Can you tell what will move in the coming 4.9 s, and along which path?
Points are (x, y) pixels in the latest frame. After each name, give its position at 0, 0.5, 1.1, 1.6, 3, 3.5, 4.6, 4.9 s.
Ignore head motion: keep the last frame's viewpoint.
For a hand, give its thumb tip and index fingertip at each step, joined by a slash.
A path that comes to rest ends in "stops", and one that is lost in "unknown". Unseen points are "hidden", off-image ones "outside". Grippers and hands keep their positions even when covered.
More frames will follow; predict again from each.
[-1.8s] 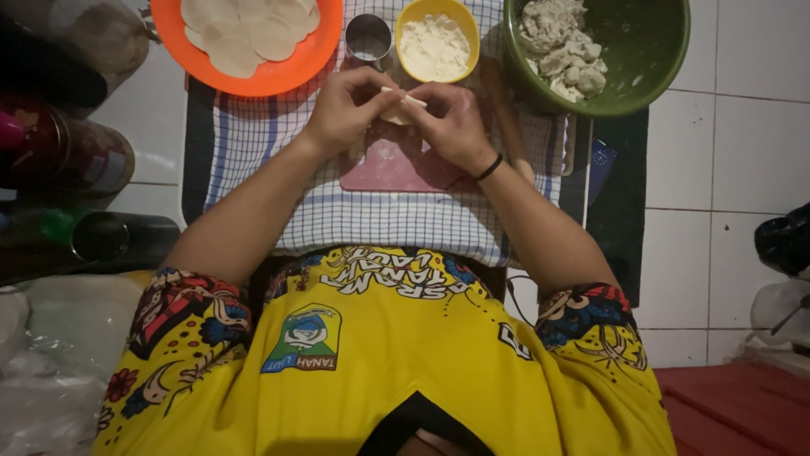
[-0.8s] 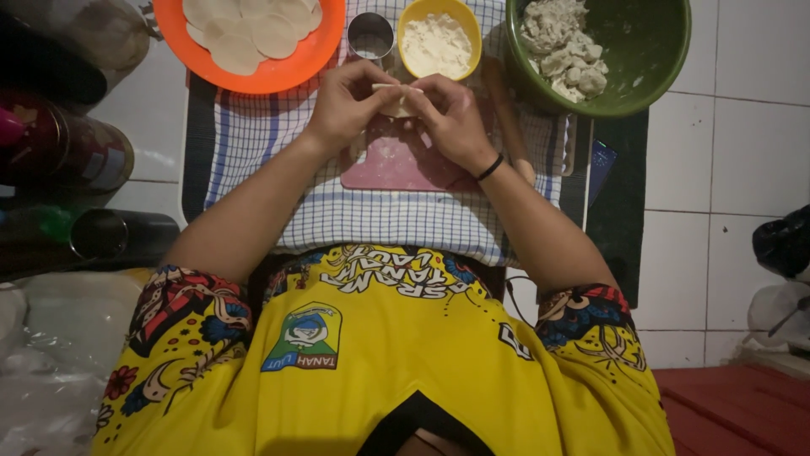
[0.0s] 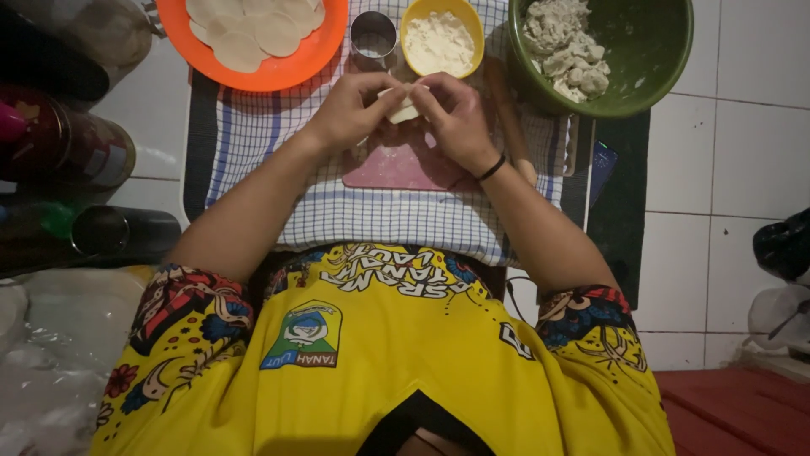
pale dough dumpling wrapper: (401, 105) (408, 95) (407, 98) (397, 111) (399, 90) stops
left hand: (403, 97)/(409, 103) (396, 82)/(408, 88) (402, 93)/(406, 92) (406, 103)/(400, 108) (402, 104)/(408, 78) (402, 103)/(404, 83) (404, 90)/(405, 79) (398, 89)/(398, 86)
right hand: (417, 94)/(413, 94) (412, 103)/(414, 86) (405, 108)/(408, 92) (400, 118)/(400, 106) (409, 100)/(397, 108) (403, 101)/(394, 95) (403, 100)/(405, 88) (395, 106)/(398, 91)

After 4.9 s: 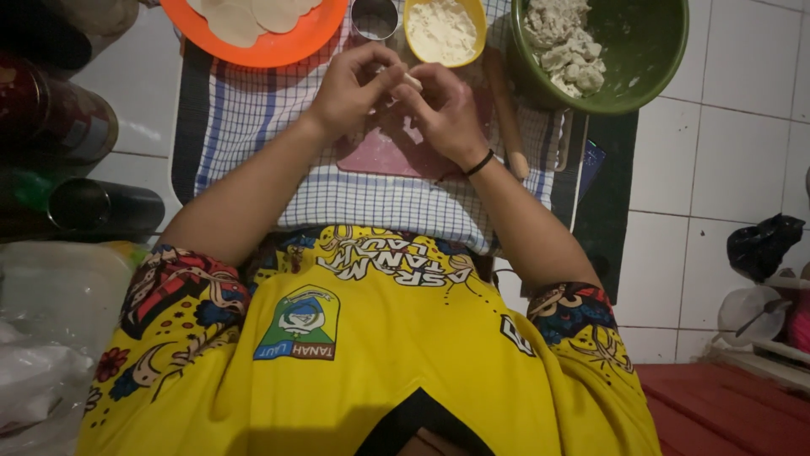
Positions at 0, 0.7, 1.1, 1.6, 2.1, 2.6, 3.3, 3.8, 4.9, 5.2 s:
pale dough dumpling wrapper: (408, 81) (403, 83) (408, 87) (411, 92) (399, 89) (397, 100) (408, 77) stops
left hand: (403, 76)/(402, 73) (399, 83)/(401, 80) (407, 86)/(406, 92) (404, 84)/(409, 83) (399, 74)/(406, 83) (408, 81)/(407, 75) (413, 99)/(415, 64) (404, 76)/(412, 76) (402, 73)/(413, 66) (399, 71)/(411, 66)
right hand: (398, 94)/(402, 78) (393, 101)/(397, 106) (398, 103)/(397, 115) (393, 105)/(411, 129) (395, 106)/(406, 131) (394, 111)/(409, 132) (414, 91)/(408, 103) (402, 86)/(405, 60) (402, 94)/(406, 80) (401, 89)/(404, 77)

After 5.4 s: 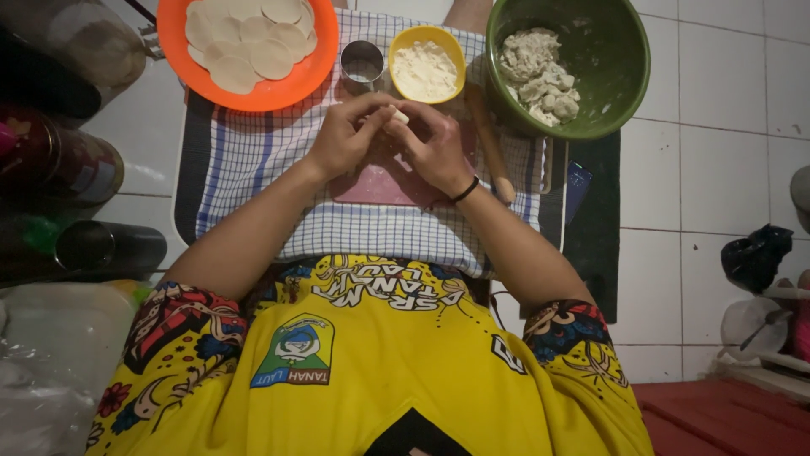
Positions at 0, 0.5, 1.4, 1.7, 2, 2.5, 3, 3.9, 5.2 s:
left hand: (392, 112)/(405, 105) (386, 116)/(409, 99) (387, 111)/(400, 95) (387, 115)/(400, 96) (393, 123)/(403, 98) (392, 109)/(399, 87) (395, 120)/(402, 94) (383, 108)/(386, 103) (392, 124)/(396, 137)
right hand: (389, 126)/(394, 108) (391, 122)/(390, 114) (406, 115)/(391, 114) (393, 130)/(391, 115) (392, 130)/(394, 116) (384, 140)/(384, 104) (404, 115)/(401, 98) (395, 134)/(388, 103) (387, 140)/(386, 99)

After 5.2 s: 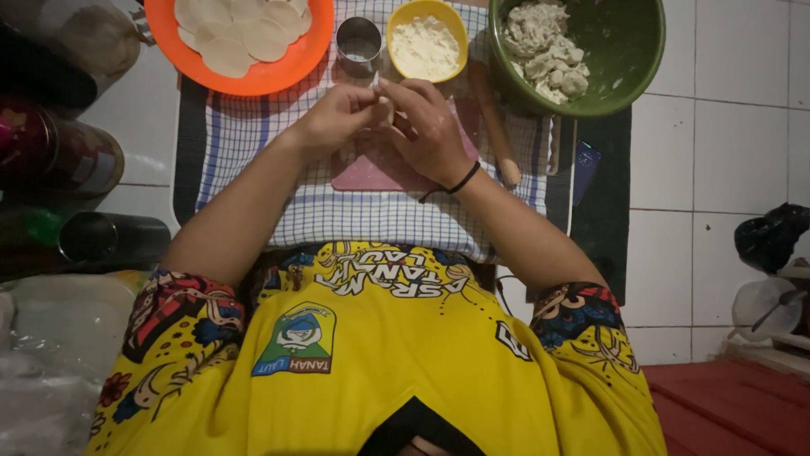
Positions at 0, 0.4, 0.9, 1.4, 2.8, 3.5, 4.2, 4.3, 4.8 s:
left hand: (388, 109)/(393, 122) (395, 112)/(403, 121) (390, 107)/(394, 119) (391, 122)/(401, 109) (389, 122)/(401, 119) (390, 114)/(402, 110) (387, 106)/(400, 101) (386, 106)/(397, 107) (383, 106)/(397, 89)

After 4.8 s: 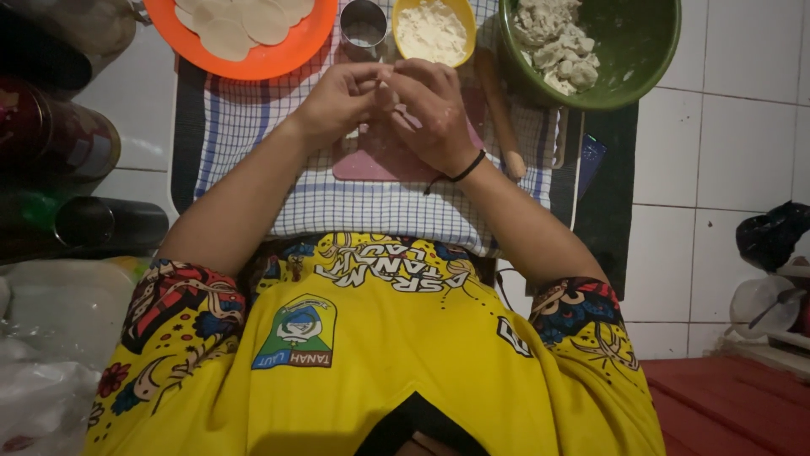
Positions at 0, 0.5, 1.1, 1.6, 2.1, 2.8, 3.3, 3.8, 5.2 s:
left hand: (390, 96)/(404, 78) (392, 102)/(407, 64) (391, 106)/(404, 62) (395, 105)/(405, 65) (392, 108)/(405, 95) (385, 88)/(405, 92) (388, 93)/(399, 83) (392, 115)/(403, 87) (392, 109)/(400, 104)
right hand: (384, 110)/(380, 74) (383, 104)/(379, 83) (386, 105)/(380, 74) (384, 105)/(380, 75) (382, 106)/(378, 87) (384, 102)/(381, 85) (384, 100)/(380, 86) (383, 104)/(381, 78) (378, 110)/(376, 90)

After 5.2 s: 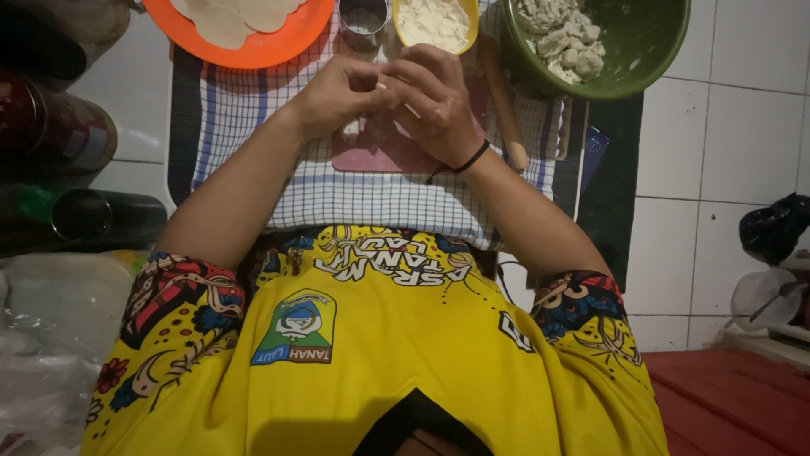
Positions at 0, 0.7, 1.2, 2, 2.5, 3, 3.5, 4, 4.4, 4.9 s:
pale dough dumpling wrapper: (382, 86) (382, 90) (384, 94) (384, 89) (396, 76) (397, 69) (408, 56) (417, 69) (408, 71) (399, 76)
left hand: (395, 99)/(403, 94) (395, 109)/(400, 95) (397, 114)/(402, 98) (394, 110)/(399, 88) (377, 83)/(394, 38) (410, 81)/(408, 48) (409, 52)/(407, 40) (419, 84)/(420, 67) (416, 79)/(422, 55) (417, 115)/(417, 59)
right hand: (381, 99)/(378, 79) (377, 102)/(375, 75) (381, 104)/(377, 85) (384, 101)/(382, 78) (400, 90)/(389, 51) (386, 83)/(395, 60) (400, 75)/(402, 49) (408, 88)/(418, 54) (393, 97)/(408, 76) (394, 91)/(405, 80)

